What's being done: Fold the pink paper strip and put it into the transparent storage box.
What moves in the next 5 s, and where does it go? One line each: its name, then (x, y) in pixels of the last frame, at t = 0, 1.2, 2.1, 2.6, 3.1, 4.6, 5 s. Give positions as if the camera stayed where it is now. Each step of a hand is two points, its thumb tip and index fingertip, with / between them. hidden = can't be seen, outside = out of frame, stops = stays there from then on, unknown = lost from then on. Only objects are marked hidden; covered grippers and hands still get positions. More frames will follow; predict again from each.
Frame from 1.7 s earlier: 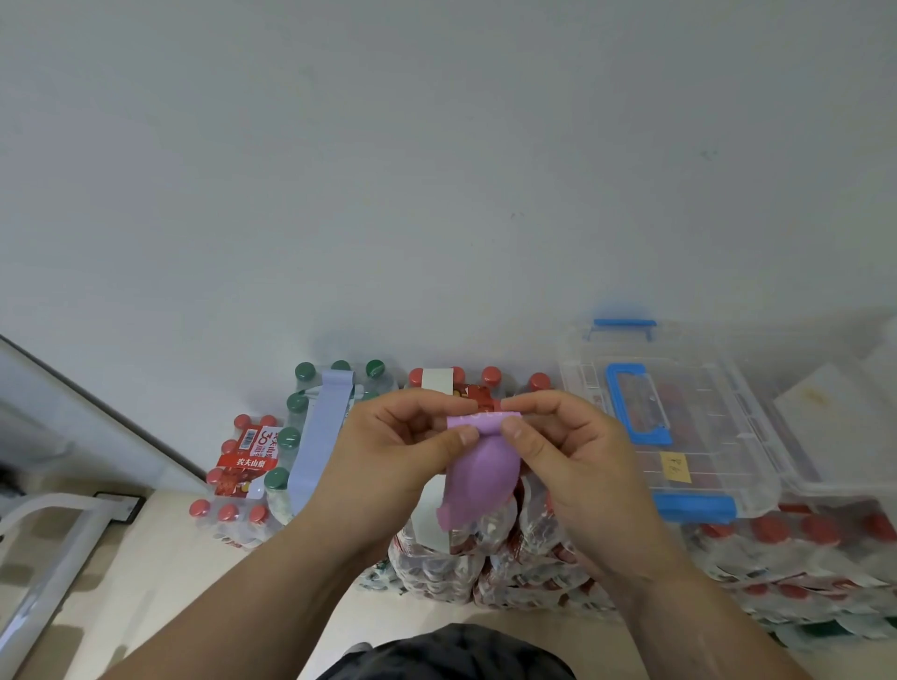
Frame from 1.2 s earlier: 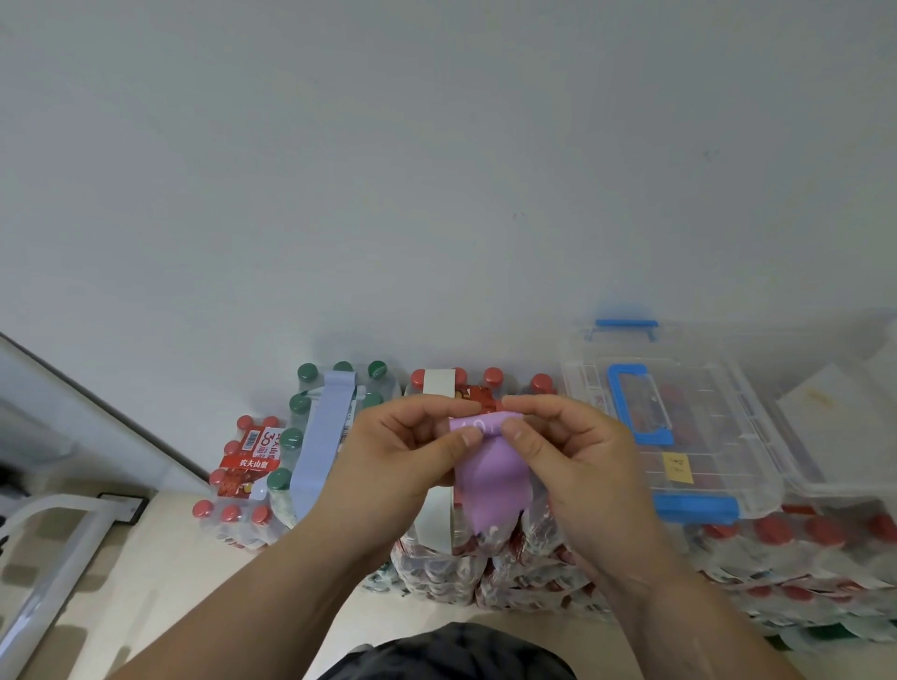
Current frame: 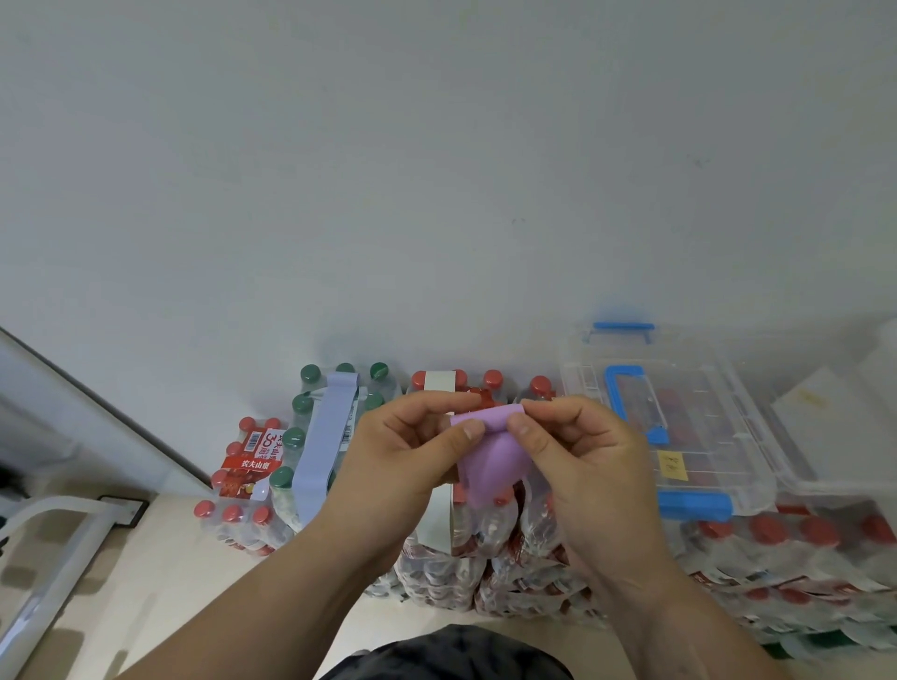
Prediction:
pink paper strip: (492, 451) (499, 452) (503, 441) (507, 437) (511, 436) (539, 445) (523, 417)
left hand: (480, 427)/(486, 404) (481, 426)/(487, 405) (494, 438)/(493, 422) (500, 440)/(499, 421) (510, 448)/(516, 403) (547, 491)/(563, 403) (534, 446)/(548, 397)
right hand: (517, 419)/(518, 406) (516, 418)/(522, 405) (525, 419)/(522, 410) (521, 429)/(524, 414) (523, 437)/(529, 419) (546, 411)/(534, 434) (522, 404)/(519, 416)

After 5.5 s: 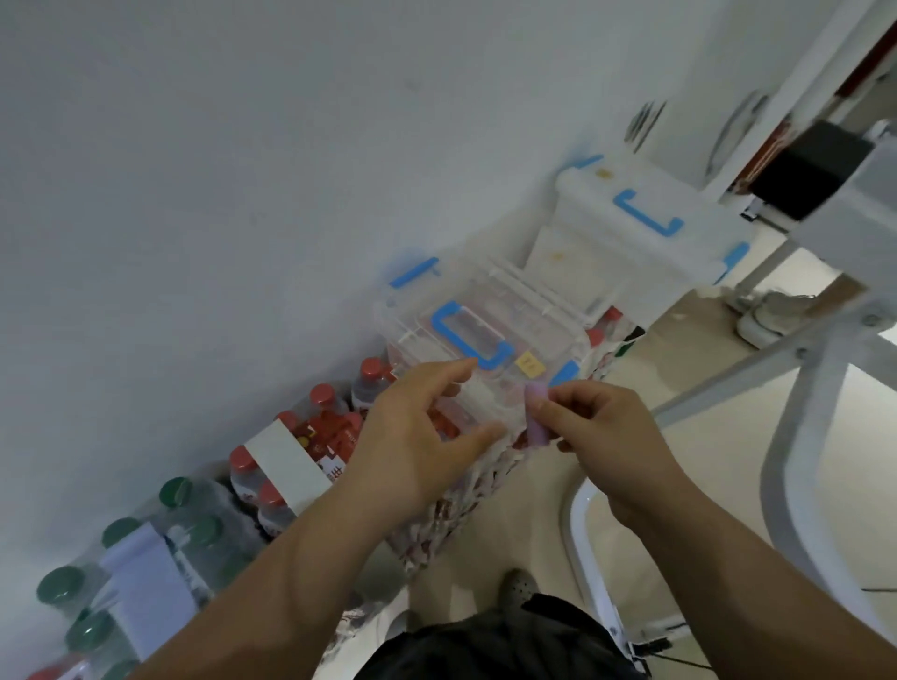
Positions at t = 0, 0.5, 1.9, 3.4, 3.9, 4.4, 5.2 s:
pink paper strip: (537, 414) (591, 374) (612, 344) (545, 324) (605, 374) stops
transparent lid with blue handle: (484, 336) (477, 335) (492, 373) (490, 366) (495, 362) (502, 369) (530, 350)
transparent storage box with blue latches: (481, 358) (469, 355) (469, 398) (484, 394) (470, 389) (463, 395) (471, 385)
left hand: (503, 429)/(482, 360) (537, 377)/(540, 363) (597, 393)/(568, 353) (499, 376)/(491, 348) (603, 444)/(584, 395) (591, 462)/(561, 423) (581, 416)/(557, 396)
right hand: (533, 389)/(531, 425) (590, 355)/(581, 380) (610, 332)/(600, 339) (547, 308)/(533, 323) (605, 361)/(592, 369) (602, 364)/(589, 374) (600, 365)/(603, 390)

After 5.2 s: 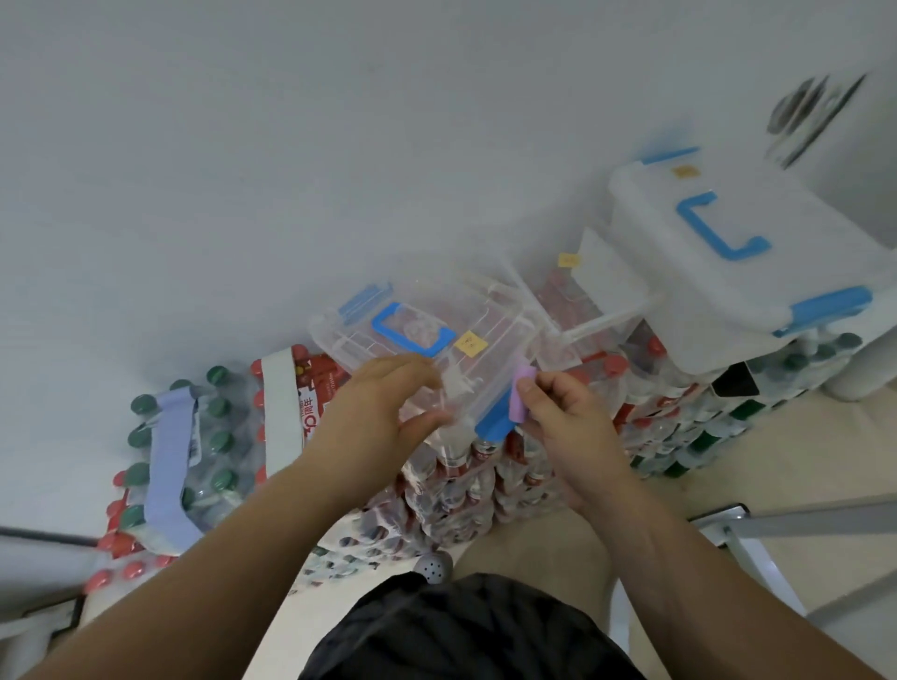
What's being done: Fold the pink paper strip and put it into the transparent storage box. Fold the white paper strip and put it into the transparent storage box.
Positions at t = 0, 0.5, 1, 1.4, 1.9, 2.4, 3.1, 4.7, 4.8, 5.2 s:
pink paper strip: (521, 394) (494, 356) (213, 306) (44, 415) (88, 459) (95, 409) (352, 311) hidden (376, 339) (366, 342)
transparent lid with blue handle: (425, 336) (406, 282) (208, 249) (123, 358) (177, 415) (158, 424) stops
transparent storage box with blue latches: (432, 367) (454, 359) (454, 359) (454, 359) (454, 359) (454, 359) (441, 363) (436, 349) stops
left hand: (446, 416)/(439, 389) (413, 345)/(401, 323) (77, 267)/(117, 273) outside (34, 478)/(42, 464) (66, 418)/(66, 402) (339, 353)/(333, 315) (353, 324)/(334, 282) (352, 322)/(332, 281) (273, 325)/(256, 301)
right hand: (521, 380)/(514, 407) (496, 341)/(489, 379) (247, 298)/(248, 302) (90, 394)/(106, 414) (135, 446)/(153, 465) (157, 394)/(168, 411) (383, 326)/(385, 328) unknown

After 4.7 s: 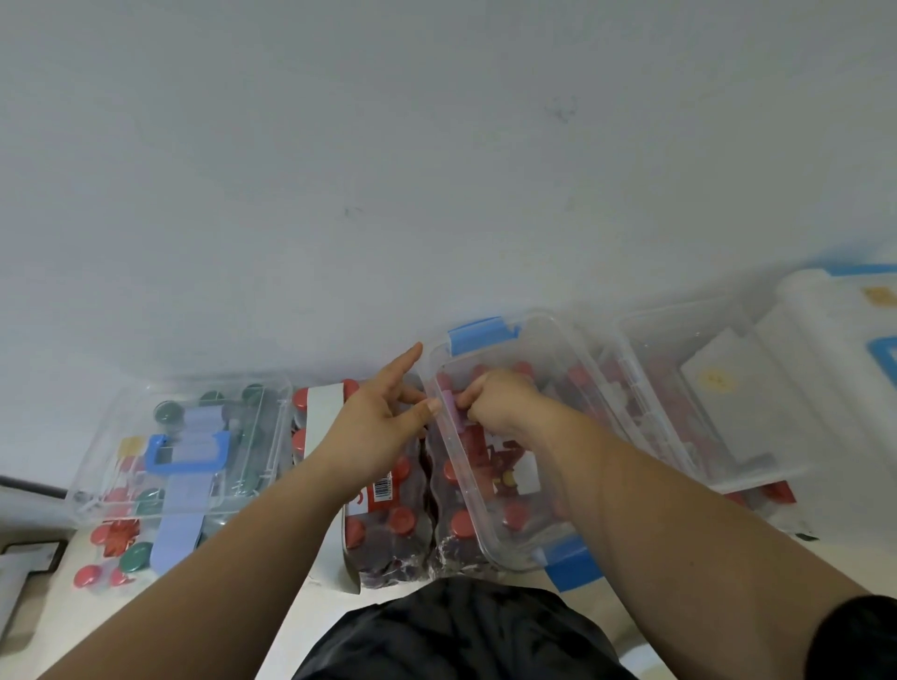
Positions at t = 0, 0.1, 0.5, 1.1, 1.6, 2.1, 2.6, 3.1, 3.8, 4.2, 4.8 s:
pink paper strip: hidden (451, 411) (465, 406) (486, 400) stops
transparent lid with blue handle: (185, 449) (185, 449) (185, 449) (184, 446) (171, 438) (152, 379) (363, 378) (523, 443) (534, 427) (545, 438) (539, 438)
left hand: (435, 400)/(419, 340) (435, 399)/(418, 340) (344, 390)/(326, 349) (109, 509)/(96, 432) (90, 508)/(72, 446) outside (252, 413)/(144, 267) (471, 446)/(420, 307) (499, 392)/(511, 299) (511, 402)/(527, 310) (517, 417)/(530, 317)

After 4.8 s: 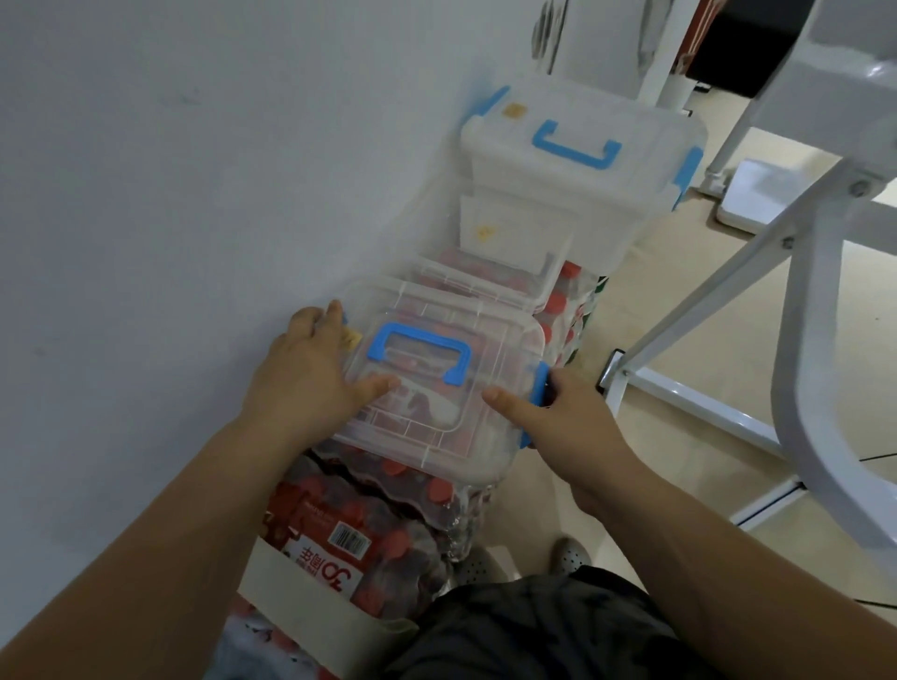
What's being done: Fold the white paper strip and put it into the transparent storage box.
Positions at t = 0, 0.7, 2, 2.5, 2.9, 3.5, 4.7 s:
white paper strip: (314, 611) (314, 611) (314, 611) (314, 611) (314, 611) (325, 577) (362, 623)
transparent lid with blue handle: (426, 376) (427, 379) (432, 361) stops
transparent storage box with blue latches: (426, 397) (428, 399) (442, 370) stops
left hand: (398, 376)/(333, 298) (391, 377)/(328, 305) (306, 349)/(279, 323) (273, 528)/(231, 508) (265, 628)/(199, 622) (233, 583)/(206, 552) (288, 631)/(289, 647)
right hand: (494, 391)/(507, 377) (457, 390)/(504, 298) (351, 377)/(373, 315) (258, 457)/(250, 385) (253, 597)/(226, 531) (242, 564)/(215, 524) (305, 587)/(286, 592)

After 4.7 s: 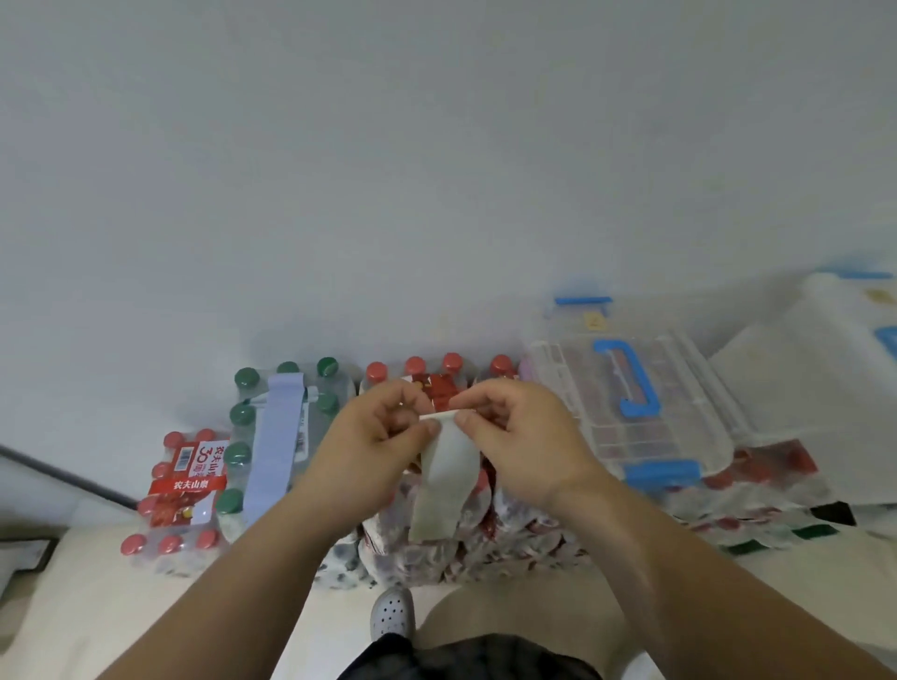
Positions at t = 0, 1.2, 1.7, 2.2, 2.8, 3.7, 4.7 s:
white paper strip: (447, 474) (631, 659) (637, 675) outside (643, 679) (643, 679) (645, 663)
left hand: (433, 420)/(432, 425) (618, 603)/(621, 605) (627, 622)/(634, 615) (640, 624)/(654, 618) (630, 619)/(637, 621) (625, 601)/(642, 597) (614, 608)/(630, 598)
right hand: (458, 413)/(447, 404) (631, 598)/(636, 605) (643, 608)/(661, 623) (649, 610)/(659, 613) (645, 622)/(649, 614) (650, 606)/(651, 605) (645, 608)/(655, 619)

